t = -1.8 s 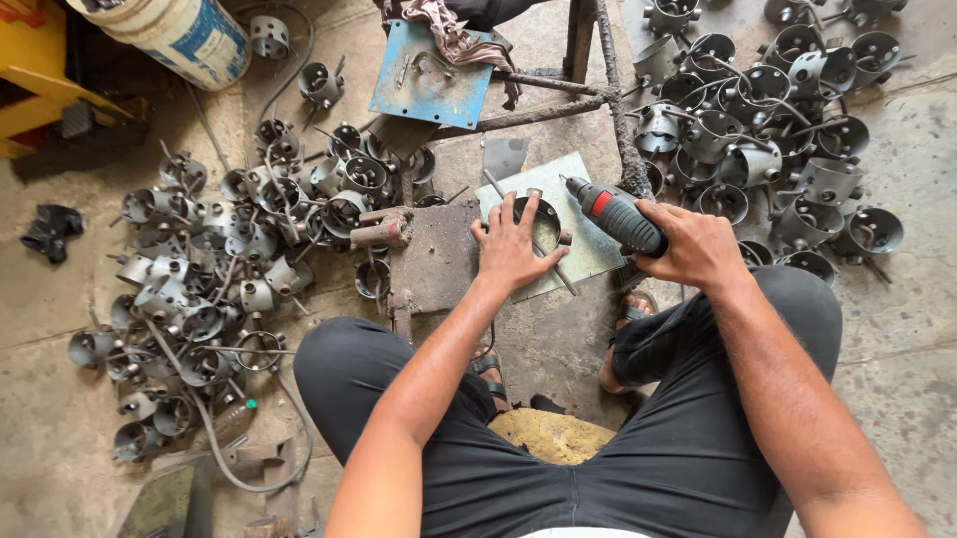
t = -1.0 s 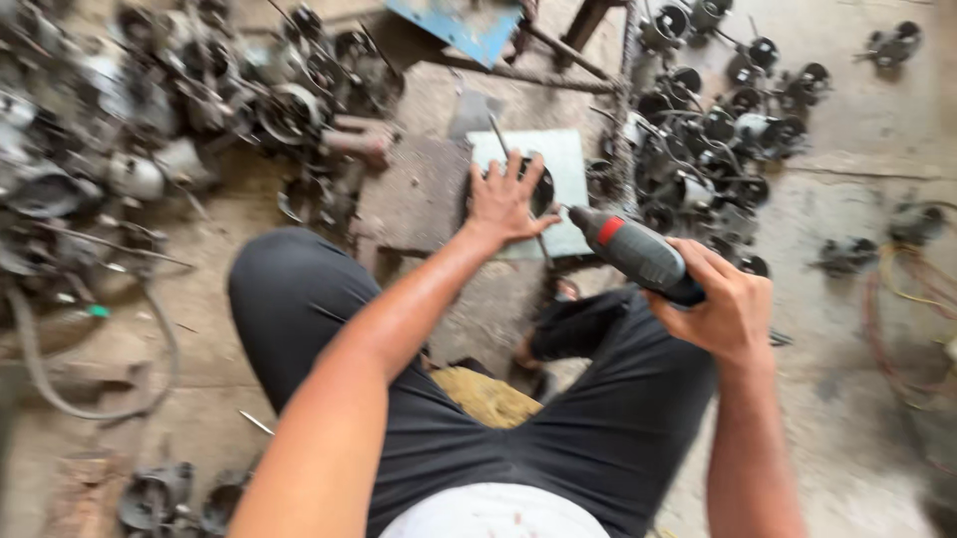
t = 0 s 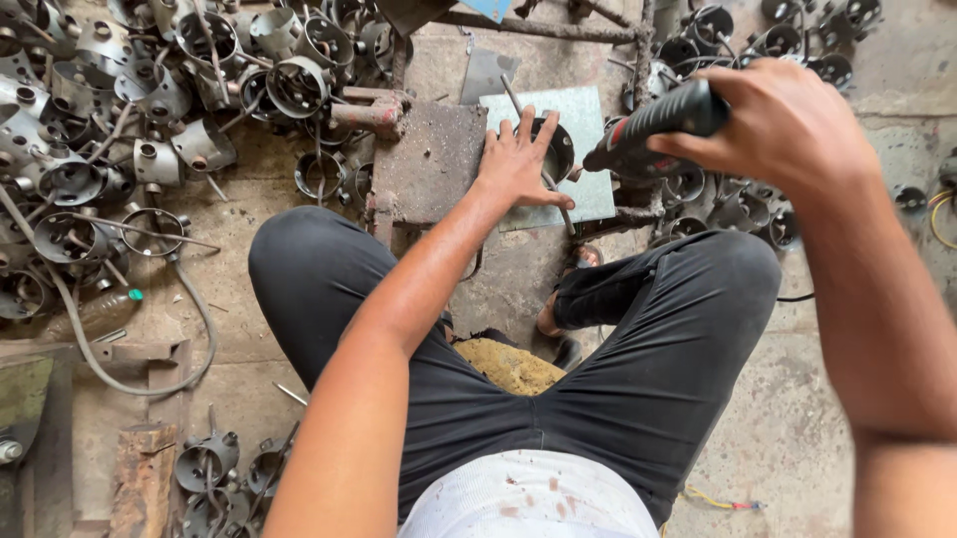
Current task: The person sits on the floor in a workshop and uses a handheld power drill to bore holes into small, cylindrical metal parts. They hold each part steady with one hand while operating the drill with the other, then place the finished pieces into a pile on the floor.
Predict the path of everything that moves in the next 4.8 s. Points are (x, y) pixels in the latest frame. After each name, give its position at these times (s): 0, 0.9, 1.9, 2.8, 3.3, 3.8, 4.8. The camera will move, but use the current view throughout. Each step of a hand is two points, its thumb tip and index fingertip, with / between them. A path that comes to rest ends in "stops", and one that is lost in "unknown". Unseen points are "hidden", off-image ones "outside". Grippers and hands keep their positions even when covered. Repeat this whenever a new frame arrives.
gray power drill with red stripe: (658, 129) (648, 108) (640, 116) stops
left hand: (570, 210)/(552, 110) (564, 223)/(544, 114) (553, 204)/(544, 114) stops
right hand: (665, 156)/(713, 118) (672, 148)/(697, 96) (672, 151)/(687, 77) (678, 154)/(690, 82) (672, 153)/(689, 85) (668, 156)/(683, 86) (672, 150)/(676, 92)

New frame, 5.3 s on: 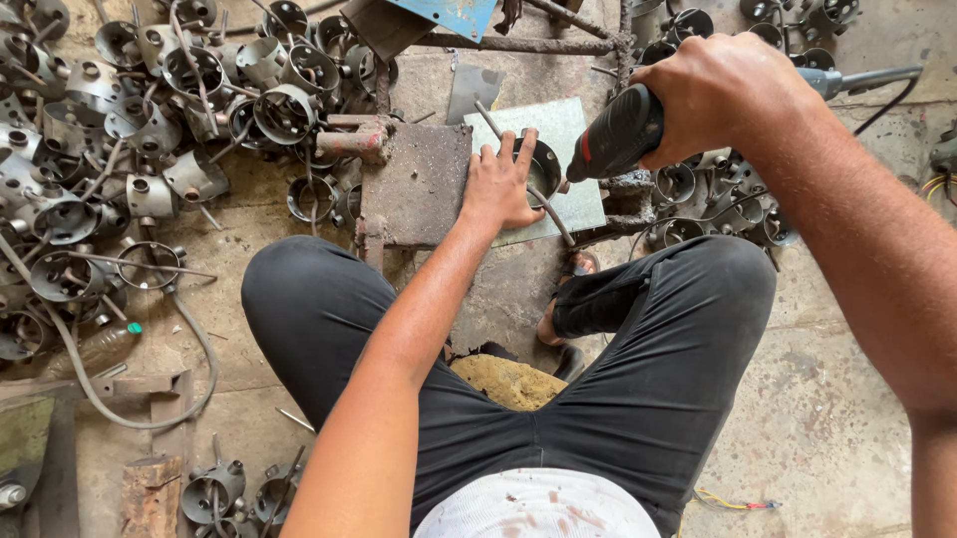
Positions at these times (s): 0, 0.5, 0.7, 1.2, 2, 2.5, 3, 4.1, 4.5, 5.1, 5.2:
gray power drill with red stripe: (616, 134) (613, 139) (612, 140) (608, 138) (621, 137) (643, 134) (638, 131) (617, 132) (619, 130) (630, 123) (629, 126)
right hand: (654, 161)/(654, 99) (655, 164)/(649, 107) (653, 164)/(643, 105) (648, 165)/(645, 102) (656, 172)/(651, 83) (683, 163)/(641, 68) (684, 167)/(649, 78) (645, 165)/(652, 108) (646, 166)/(653, 105) (655, 160)/(661, 101) (655, 155)/(661, 95)

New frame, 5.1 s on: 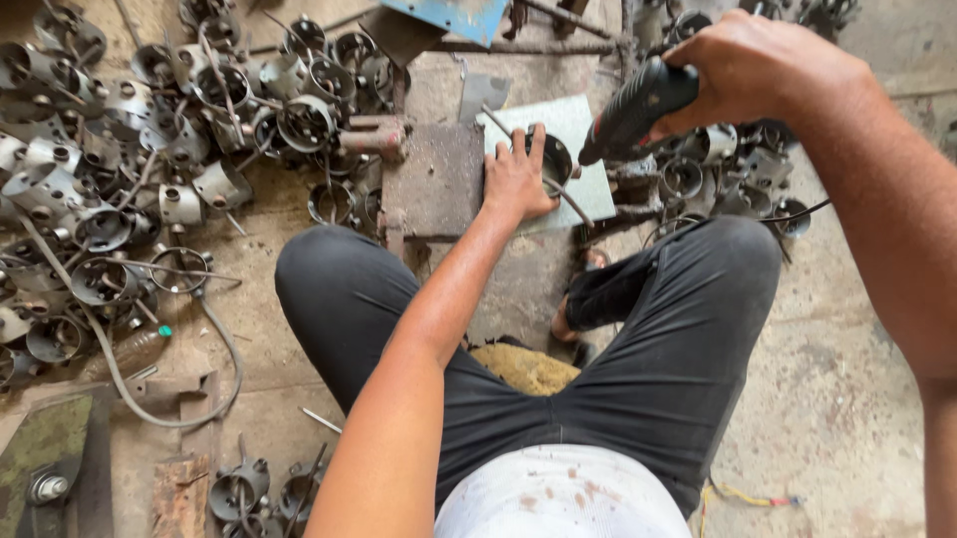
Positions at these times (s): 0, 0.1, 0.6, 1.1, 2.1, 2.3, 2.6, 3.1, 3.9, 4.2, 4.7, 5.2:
gray power drill with red stripe: (637, 112) (636, 115) (658, 83) (676, 124) (669, 116) (677, 118) (681, 117) (634, 72) (638, 84) (632, 88) stops
left hand: (556, 204)/(535, 124) (556, 206)/(535, 125) (554, 208)/(536, 125) (574, 198)/(549, 119) (570, 195)/(552, 118) (571, 196)/(553, 118) (571, 195)/(553, 117) (574, 195)/(553, 119) (578, 198)/(537, 125) stops
right hand: (662, 145)/(666, 90) (663, 141)/(666, 84) (692, 117)/(699, 62) (700, 155)/(723, 84) (695, 148)/(716, 87) (709, 143)/(733, 84) (708, 142)/(725, 83) (650, 115)/(682, 43) (665, 127)/(665, 60) (661, 127)/(672, 61) (660, 114)/(653, 56) (662, 112)/(654, 58)

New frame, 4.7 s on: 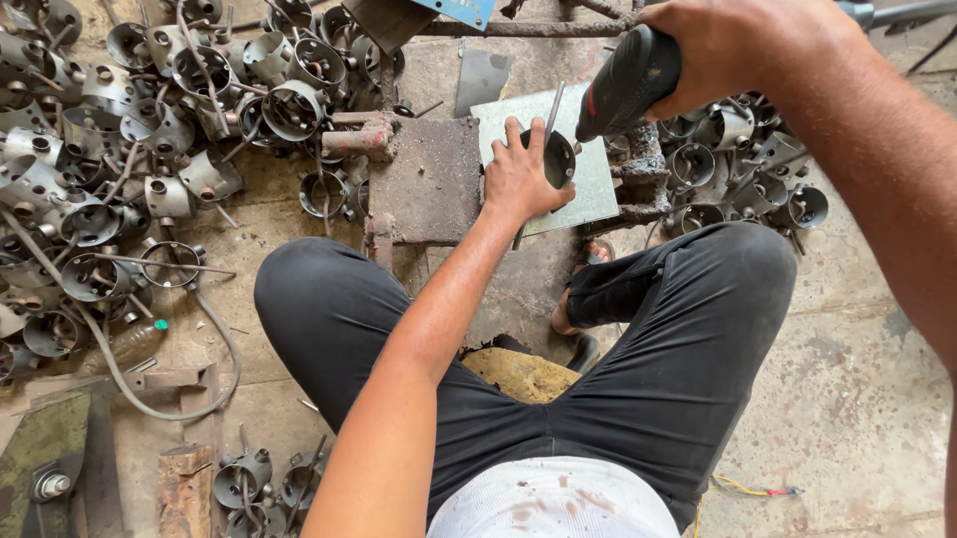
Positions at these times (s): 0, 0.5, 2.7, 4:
right hand: (660, 114)/(654, 49) (662, 111)/(656, 51) (669, 115)/(645, 48) (655, 118)/(636, 57)

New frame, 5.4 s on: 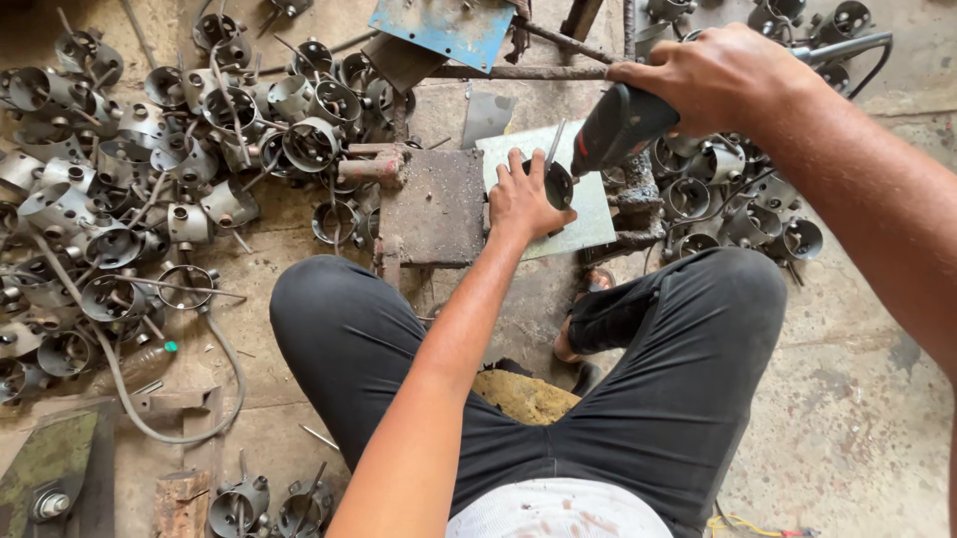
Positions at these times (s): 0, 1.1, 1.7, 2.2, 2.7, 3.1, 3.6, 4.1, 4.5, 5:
gray power drill with red stripe: (619, 129) (611, 129) (614, 121) (612, 123) (685, 114) (689, 158) (689, 160) (692, 164) (670, 116) (664, 110)
metal cylinder with cross rod: (544, 187) (545, 183) (544, 181) (545, 180) (531, 186) (547, 164) (556, 168) (555, 167) (558, 174) (558, 178)
left hand: (571, 218)/(532, 149) (571, 215)/(540, 149) (572, 211)/(541, 145) (572, 211)/(541, 146) (542, 232)/(569, 180) (570, 192)/(557, 132) (577, 209)/(575, 141) (574, 211)/(572, 145) (577, 205)/(574, 145) (578, 215)/(576, 152)
right hand: (681, 137)/(607, 68) (639, 155)/(632, 103) (642, 151)/(647, 99) (643, 149)/(640, 95) (720, 152)/(721, 82) (715, 196)/(727, 123) (717, 197)/(728, 129) (718, 203)/(735, 133) (697, 152)/(721, 93) (686, 149)/(709, 88)

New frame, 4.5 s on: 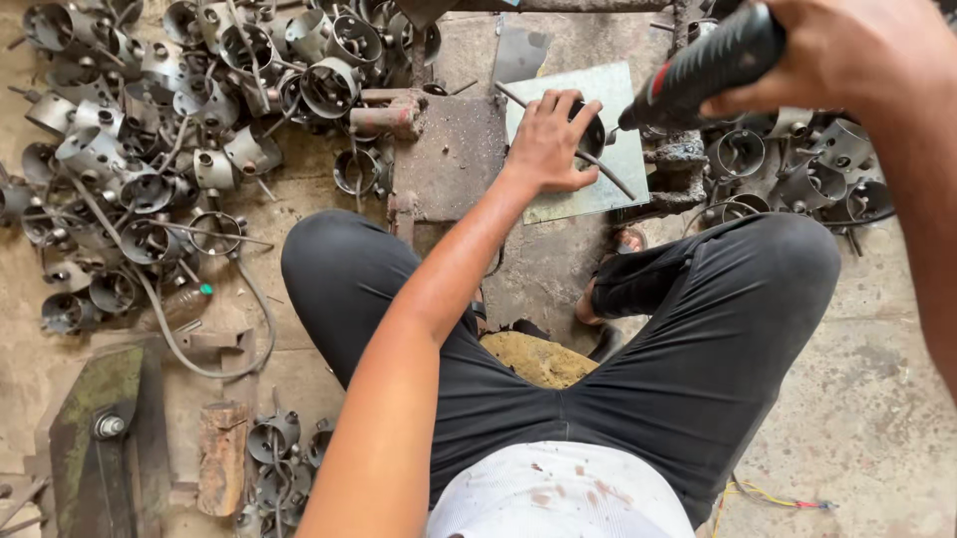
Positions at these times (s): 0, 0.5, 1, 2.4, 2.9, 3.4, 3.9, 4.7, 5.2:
gray power drill with red stripe: (700, 72) (693, 65) (654, 66) (660, 70) (664, 72) (659, 79) stops
right hand: (727, 115)/(764, 45) (714, 112)/(750, 38) (671, 118)/(710, 47) (701, 110)/(705, 27) (706, 109)/(707, 36) (693, 112)/(698, 45) (700, 114)/(688, 45) stops

